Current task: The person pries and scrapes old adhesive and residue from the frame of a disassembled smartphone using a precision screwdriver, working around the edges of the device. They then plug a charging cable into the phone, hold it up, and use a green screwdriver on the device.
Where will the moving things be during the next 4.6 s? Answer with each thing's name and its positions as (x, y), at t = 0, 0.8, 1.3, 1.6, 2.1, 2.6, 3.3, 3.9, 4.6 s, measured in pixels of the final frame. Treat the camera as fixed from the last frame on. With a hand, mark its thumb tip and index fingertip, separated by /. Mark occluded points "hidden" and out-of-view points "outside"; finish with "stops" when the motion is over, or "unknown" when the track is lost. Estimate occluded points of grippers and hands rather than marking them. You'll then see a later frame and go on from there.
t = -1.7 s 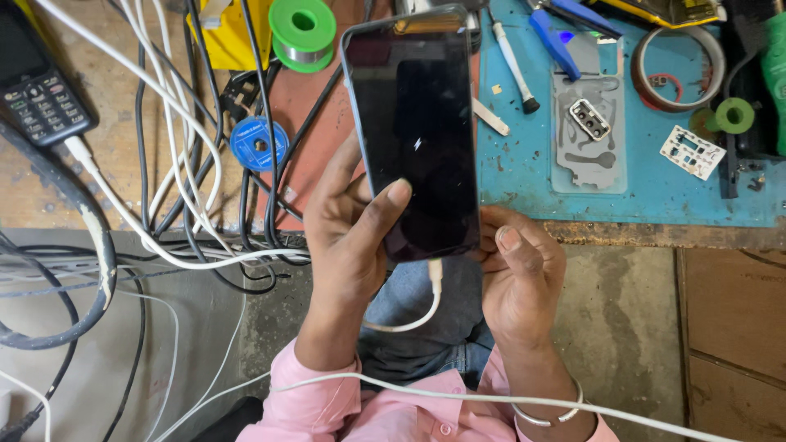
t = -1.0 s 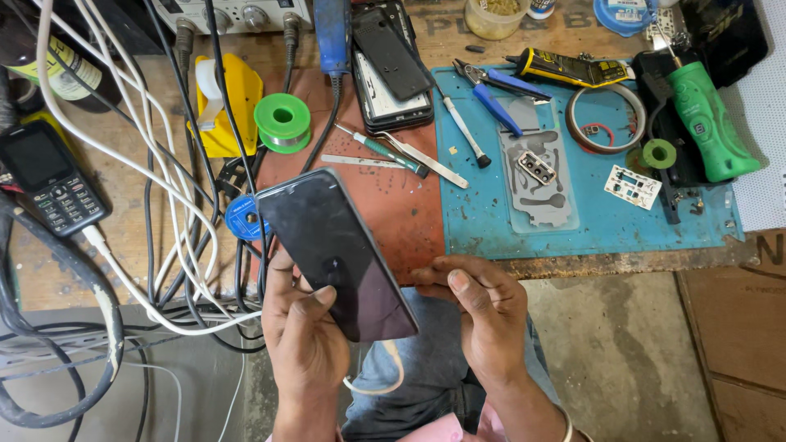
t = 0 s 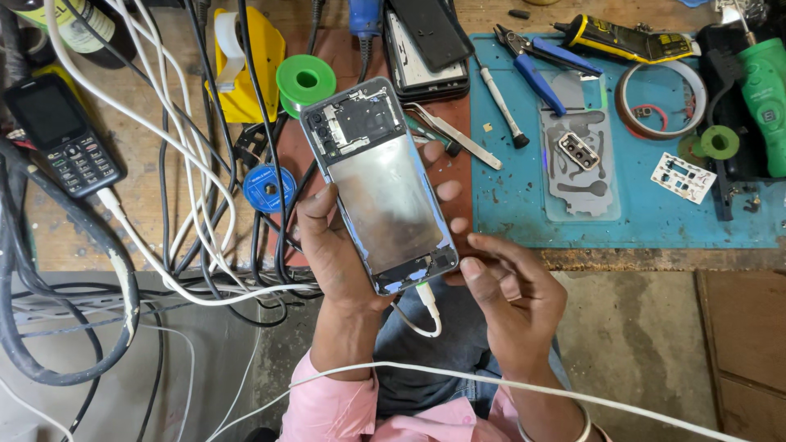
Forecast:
smartphone with back cover removed: (379, 187) (374, 200) (379, 203) (372, 204) (382, 206) (390, 205) stops
left hand: (322, 187)/(402, 139) (325, 206)/(393, 157) (327, 210)/(395, 164) (322, 213)/(389, 162) (333, 215)/(405, 165) (347, 218)/(407, 183) (356, 214)/(420, 178) (356, 219)/(426, 176) (363, 224)/(417, 189)
right hand: (470, 263)/(476, 236) (458, 249)/(470, 215) (479, 235)/(475, 209) (459, 262)/(440, 225) (476, 247)/(479, 225) (450, 220)/(478, 182) (453, 210)/(479, 165) (461, 234)/(498, 192) (451, 213)/(459, 205)

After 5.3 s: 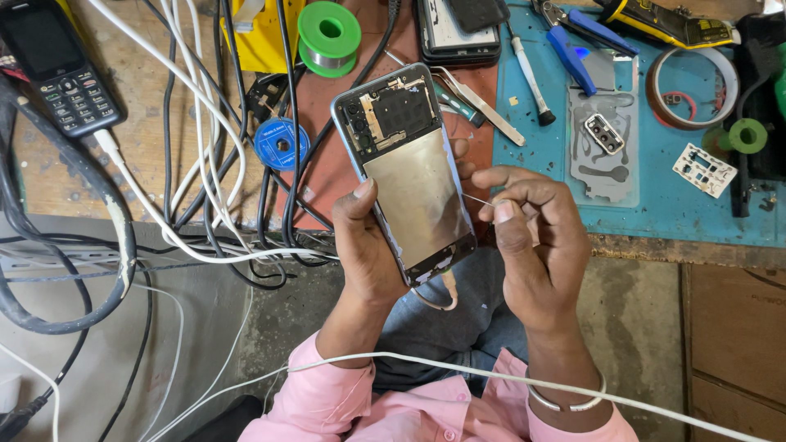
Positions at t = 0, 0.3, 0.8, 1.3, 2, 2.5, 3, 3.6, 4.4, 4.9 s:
smartphone with back cover removed: (404, 176) (401, 175) (401, 172) (399, 169) (391, 164) (397, 169) (390, 166) (386, 171) (391, 158) (398, 144)
white smartphone charging cable: (454, 301) (455, 301) (452, 301) (451, 302) (451, 305) (452, 307) (457, 300) (448, 306) (446, 296) (442, 281)
thin strip of old adhesive: (479, 200) (489, 218) hidden hidden hidden hidden hidden hidden hidden hidden
green electric screwdriver: (781, 88) (781, 88) (781, 88) (781, 88) (781, 88) (781, 88) (781, 88) (781, 88) (781, 88) outside
left hand: (361, 181)/(440, 140) (359, 181)/(432, 134) (343, 177)/(426, 135) (309, 169)/(423, 136) (304, 175)/(415, 126) (327, 169)/(421, 133) (319, 160)/(413, 124) (317, 159)/(403, 123) (334, 155)/(403, 113) (374, 146)/(383, 107)
right hand: (503, 204)/(502, 199) (535, 212)/(530, 213) (593, 272)/(584, 267) (561, 291)/(566, 280) (413, 288)/(417, 266) (417, 287)/(426, 277) (464, 329)/(469, 320) (569, 296)/(567, 308) outside (781, 93)/(759, 99)

